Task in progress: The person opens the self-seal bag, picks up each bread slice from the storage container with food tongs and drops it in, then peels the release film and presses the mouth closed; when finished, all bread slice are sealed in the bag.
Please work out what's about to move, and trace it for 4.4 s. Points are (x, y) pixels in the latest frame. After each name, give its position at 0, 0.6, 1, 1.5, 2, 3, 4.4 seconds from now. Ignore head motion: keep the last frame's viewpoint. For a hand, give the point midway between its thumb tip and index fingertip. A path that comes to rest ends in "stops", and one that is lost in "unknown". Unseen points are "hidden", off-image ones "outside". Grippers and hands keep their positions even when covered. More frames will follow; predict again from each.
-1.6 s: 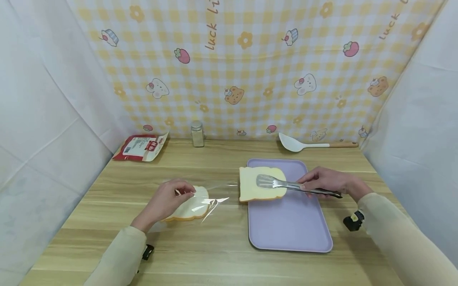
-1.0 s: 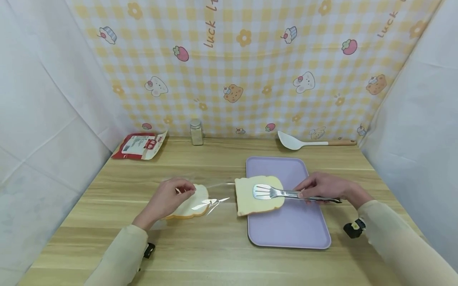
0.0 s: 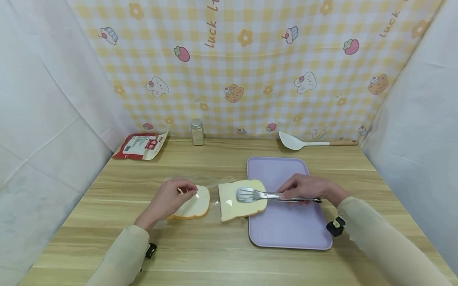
metal food tongs: (276, 196) (264, 197) (256, 196) (247, 196) (239, 196) (227, 196) (222, 197)
bread slice: (242, 199) (230, 197) (223, 195) (213, 195) (204, 196) (193, 198) (188, 200)
right hand: (277, 199) (264, 200) (256, 199) (247, 200) (238, 199) (228, 202) (222, 202)

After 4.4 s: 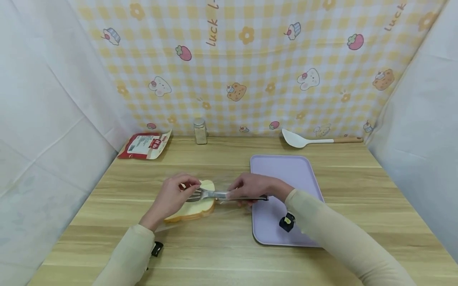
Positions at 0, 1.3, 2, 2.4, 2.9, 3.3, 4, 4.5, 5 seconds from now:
metal food tongs: (225, 195) (230, 194) (235, 190) (241, 187) (248, 184) (260, 183) (266, 188) (262, 187) (256, 189)
bread slice: (192, 199) (197, 197) (200, 196) (204, 195) (205, 196) (205, 197) (203, 198) (199, 200) (194, 200)
right hand: (225, 201) (233, 199) (237, 193) (243, 190) (251, 186) (263, 184) (270, 190) (266, 190) (261, 191)

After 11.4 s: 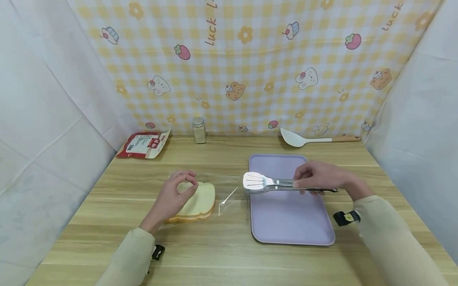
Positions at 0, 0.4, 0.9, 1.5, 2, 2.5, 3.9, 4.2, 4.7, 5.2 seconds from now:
metal food tongs: (288, 185) (325, 173) (357, 179) (362, 192) (358, 196) (355, 197) (358, 201) stops
bread slice: (190, 218) (190, 218) (190, 218) (190, 218) (190, 218) (190, 218) (190, 218) (195, 216) (194, 205) (199, 184)
clear self-seal plastic bag: (205, 199) (206, 198) (206, 198) (207, 199) (207, 198) (206, 199) (208, 202) (208, 197) (201, 191) (198, 182)
left hand: (193, 187) (195, 189) (197, 189) (199, 192) (199, 194) (200, 196) (216, 181) (212, 175) (204, 162) (192, 155)
right hand: (294, 188) (328, 176) (359, 183) (367, 195) (361, 199) (357, 197) (289, 231) (247, 264) (218, 218) (220, 194)

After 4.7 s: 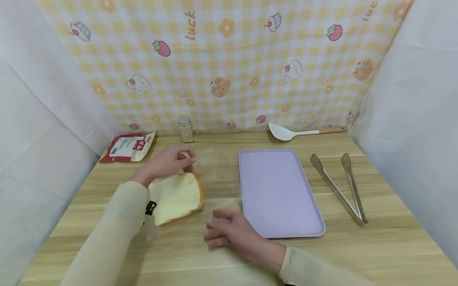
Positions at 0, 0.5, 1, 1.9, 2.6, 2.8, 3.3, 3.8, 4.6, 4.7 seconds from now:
bread slice: (177, 197) (174, 197) (197, 181) (198, 189) (200, 191) (200, 191) (199, 192) (193, 193) stops
bread slice: (182, 207) (187, 185) (198, 166) (197, 171) (198, 172) (198, 172) (198, 173) (188, 172) (176, 193) (177, 193)
clear self-seal plastic bag: (190, 191) (186, 183) (198, 167) (197, 174) (200, 175) (199, 175) (198, 176) (192, 178) (191, 182) (191, 182)
left hand: (191, 162) (177, 156) (159, 156) (160, 154) (154, 149) (152, 148) (151, 144) (152, 144) (163, 145) (164, 146)
right hand: (208, 218) (208, 194) (228, 159) (225, 157) (228, 156) (228, 156) (228, 154) (221, 145) (162, 145) (164, 146)

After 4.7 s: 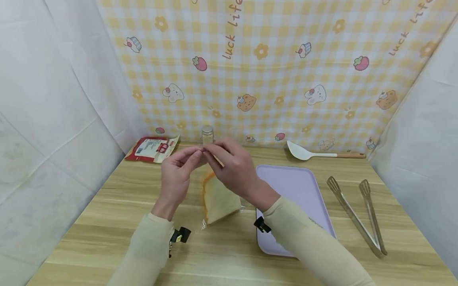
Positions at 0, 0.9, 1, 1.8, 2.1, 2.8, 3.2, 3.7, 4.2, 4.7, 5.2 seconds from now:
bread slice: (221, 199) (223, 200) (224, 201) (226, 201) stops
bread slice: (208, 195) (207, 198) (208, 198) (209, 200) (210, 199) (210, 200) (211, 200) (212, 201) (213, 200) (215, 201) (214, 194)
left hand: (199, 151) (206, 157) (208, 157) (212, 159) (212, 159) (211, 160) (212, 158) (213, 160) (214, 160) (214, 159) (203, 154)
right hand: (200, 151) (208, 155) (209, 157) (219, 156) (220, 156) (212, 159) (219, 153) (213, 159) (216, 158) (228, 146) (261, 136)

